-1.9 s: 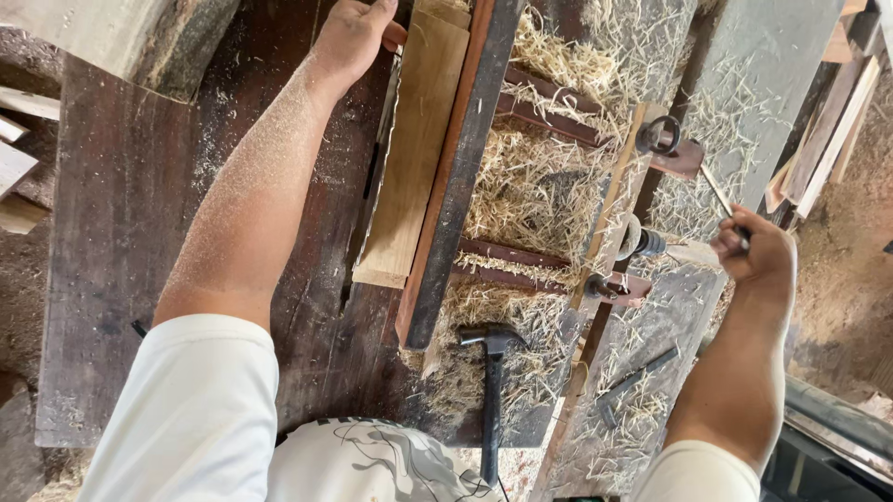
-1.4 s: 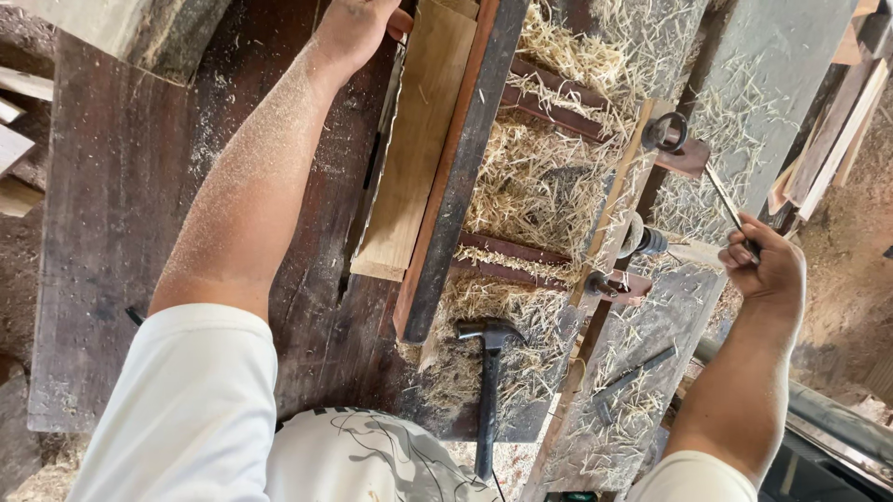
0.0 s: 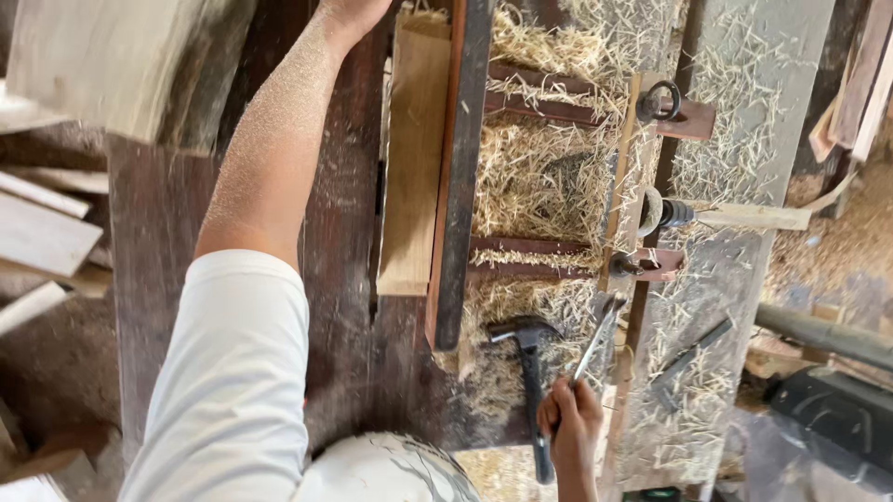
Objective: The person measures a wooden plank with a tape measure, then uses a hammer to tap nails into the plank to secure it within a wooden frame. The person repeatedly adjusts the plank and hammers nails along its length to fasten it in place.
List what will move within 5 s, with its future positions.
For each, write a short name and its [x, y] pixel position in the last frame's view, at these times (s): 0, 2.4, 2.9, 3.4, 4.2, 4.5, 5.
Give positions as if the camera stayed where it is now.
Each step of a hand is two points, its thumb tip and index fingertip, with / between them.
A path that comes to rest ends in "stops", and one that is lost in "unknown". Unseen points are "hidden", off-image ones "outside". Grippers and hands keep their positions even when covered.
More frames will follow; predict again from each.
light wooden plank: hidden hidden hidden [377, 138] [384, 193] [387, 201] [389, 212]
steel wrench: [592, 351] [684, 166] [633, 134] [557, 329] [506, 392] [474, 365] [450, 367]
right hand: [560, 382]/[556, 392] [678, 178]/[667, 186] [635, 127]/[613, 131] [521, 352]/[513, 374] [477, 441]/[477, 455] [461, 415]/[464, 423] [430, 397]/[442, 376]

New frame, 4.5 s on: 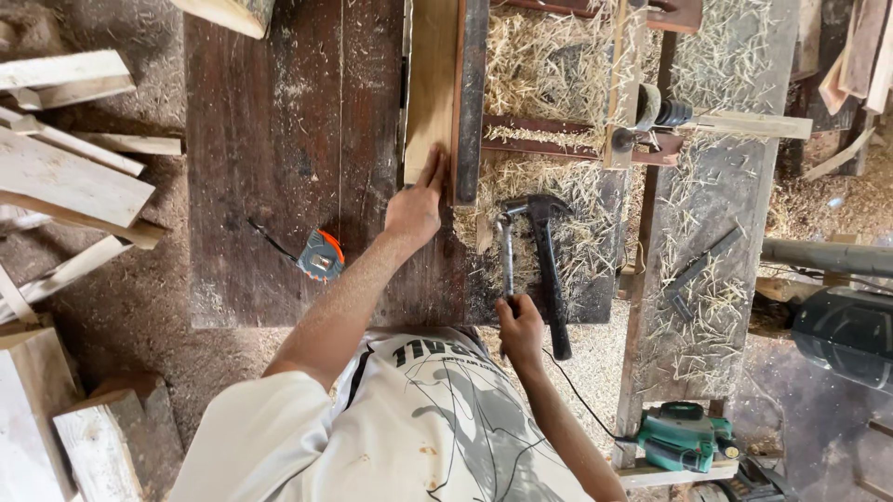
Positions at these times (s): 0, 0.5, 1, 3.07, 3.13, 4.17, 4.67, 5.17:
light wooden plank: [431, 77] [435, 79] [431, 79] [448, 73] [441, 86] [426, 233] [416, 285] [399, 250]
steel wrench: [508, 276] [489, 249] [493, 270] stops
black-handled claw hammer: [548, 268] [548, 268] [548, 268] [548, 268] [548, 268] [553, 283] [582, 296] [690, 299]
left hand: [419, 209]/[441, 153] [422, 219]/[440, 173] [432, 246]/[414, 199] [447, 252]/[440, 214] [432, 241]/[433, 213] [453, 324]/[422, 289] [438, 358]/[410, 325] [471, 284]/[438, 256]
right hand: [501, 303]/[504, 313] [477, 246]/[487, 226] [452, 40]/outside outside [518, 29]/[519, 23] [541, 266]/[554, 268] [562, 279]/[566, 276] [700, 258]/[693, 255]

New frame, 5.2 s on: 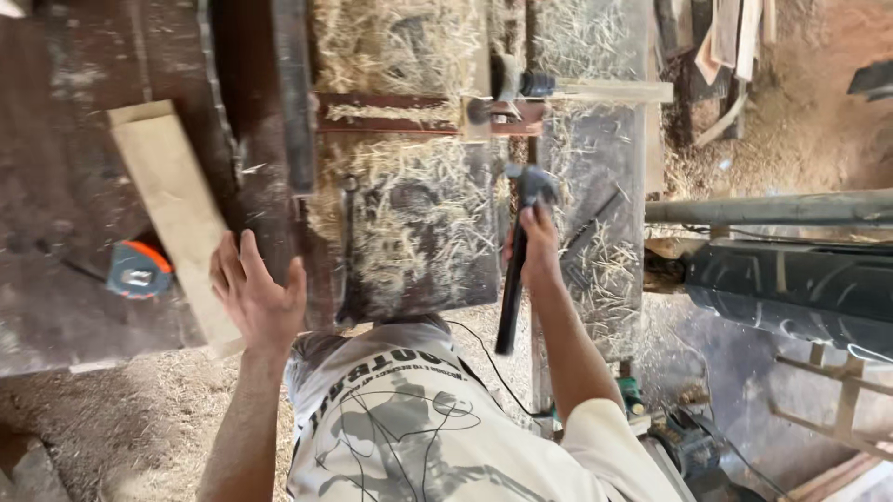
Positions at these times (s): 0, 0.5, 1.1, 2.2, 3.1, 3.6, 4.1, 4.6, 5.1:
light wooden plank: [179, 223] [147, 224] [147, 224] [147, 224] [163, 257] [222, 295] [218, 300] [221, 256] [212, 218]
black-handled claw hammer: [519, 251] [560, 189] [575, 185] [508, 237] [447, 252] stops
left hand: [296, 258]/[244, 230] [305, 187]/[279, 191] [305, 196]/[277, 197] [287, 189]/[249, 181] [242, 302]/[148, 265] [253, 309]/[201, 264] [231, 299]/[200, 263] [232, 241]/[200, 206] [228, 204]/[197, 170]
right hand: [527, 211]/[522, 210] [560, 149]/[561, 157] [575, 143]/[572, 152] [498, 201]/[493, 203] [227, 416]/[230, 322] [263, 419]/[271, 345] [281, 413]/[272, 353] [277, 373]/[269, 314] [237, 352]/[261, 280]

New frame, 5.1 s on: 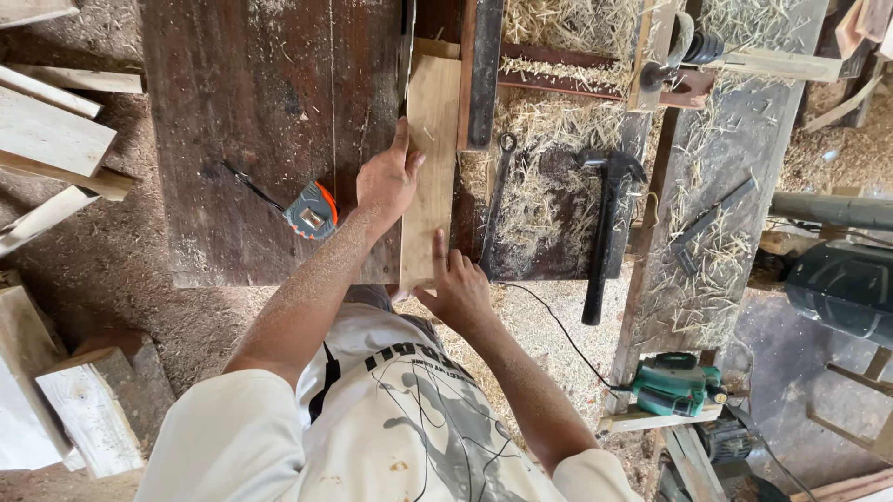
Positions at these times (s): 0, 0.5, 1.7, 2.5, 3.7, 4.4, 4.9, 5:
light wooden plank: [431, 165] [431, 138] [445, 76] [443, 56] outside outside outside outside
left hand: [423, 152]/[399, 116] [429, 122]/[416, 122] [389, 59]/[414, 18] [381, 85]/[411, 42] [393, 74]/[427, 32] [396, 80]/[423, 43] [402, 89]/[423, 41] [404, 91]/[420, 40]
right hand: [414, 294]/[445, 229] [420, 246]/[449, 201] [428, 195]/[458, 145] [419, 191]/[456, 139] [462, 141]/[462, 102] [488, 89]/[488, 67] [485, 82]/[491, 61] [476, 75]/[487, 54]

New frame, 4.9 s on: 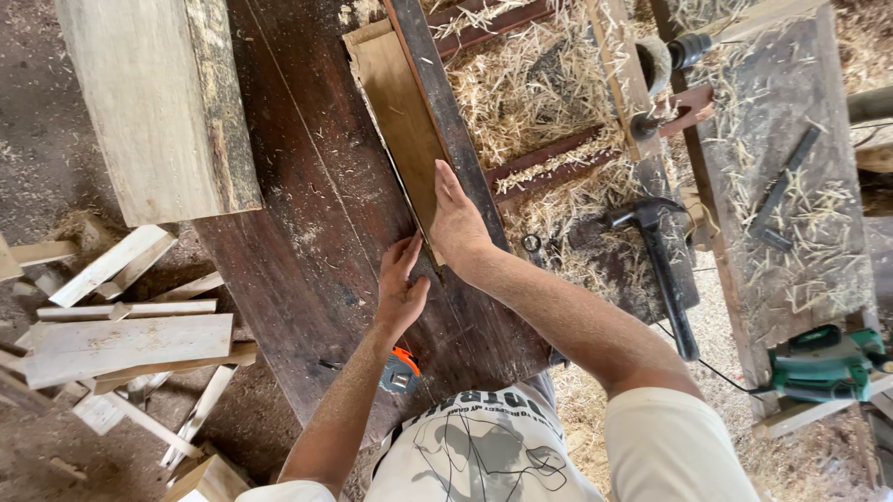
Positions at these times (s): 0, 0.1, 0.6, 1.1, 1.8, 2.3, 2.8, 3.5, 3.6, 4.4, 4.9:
light wooden plank: [399, 137] [400, 141] [414, 162] [404, 160] [392, 147] [382, 130] [381, 130] [391, 133] [385, 145] [400, 173] [405, 181]
black-handled claw hammer: [661, 271] [661, 271] [661, 271] [660, 275] [594, 96] outside [425, 6] [539, 78] [568, 151] [559, 269] [633, 352]
left hand: [419, 278]/[419, 233] [421, 280]/[416, 239] [459, 311]/[455, 268] [470, 271]/[448, 228] [510, 270]/[473, 221] [511, 263]/[475, 217] [511, 262]/[475, 216] [496, 261]/[477, 219] [489, 274]/[471, 226] [445, 300]/[446, 283] [460, 289]/[443, 245]
right hand: [482, 244]/[479, 227] [472, 244]/[474, 225] [572, 313]/[589, 302] [639, 274]/[665, 255] [514, 89]/[498, 66] [356, 22]/outside unknown

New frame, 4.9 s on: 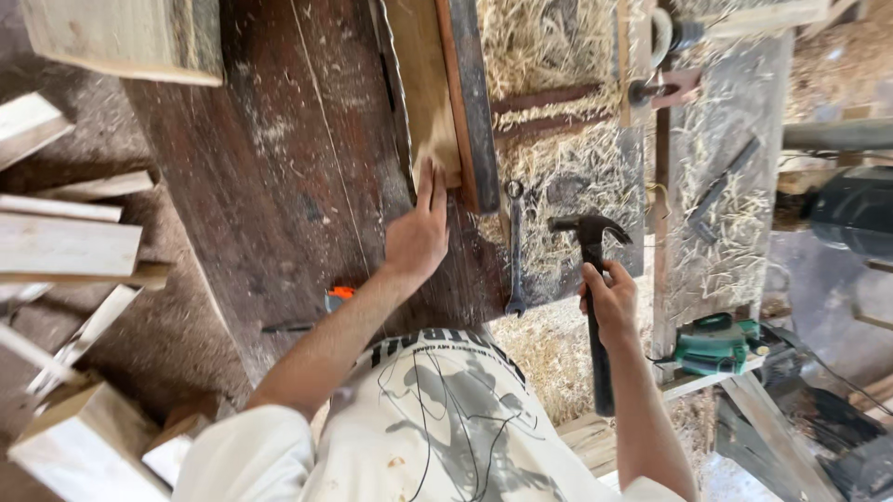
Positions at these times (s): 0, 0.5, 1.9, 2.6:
light wooden plank: [423, 77] [441, 90] [436, 48] [484, 258]
black-handled claw hammer: [597, 304] [587, 285] hidden [604, 283]
left hand: [441, 224]/[434, 171] [442, 218]/[440, 166] [455, 218]/[457, 165] [471, 363]/[485, 348]
right hand: [585, 267]/[586, 270] [575, 261]/[583, 263] [464, 56]/[471, 50] [446, 294]/[473, 249]

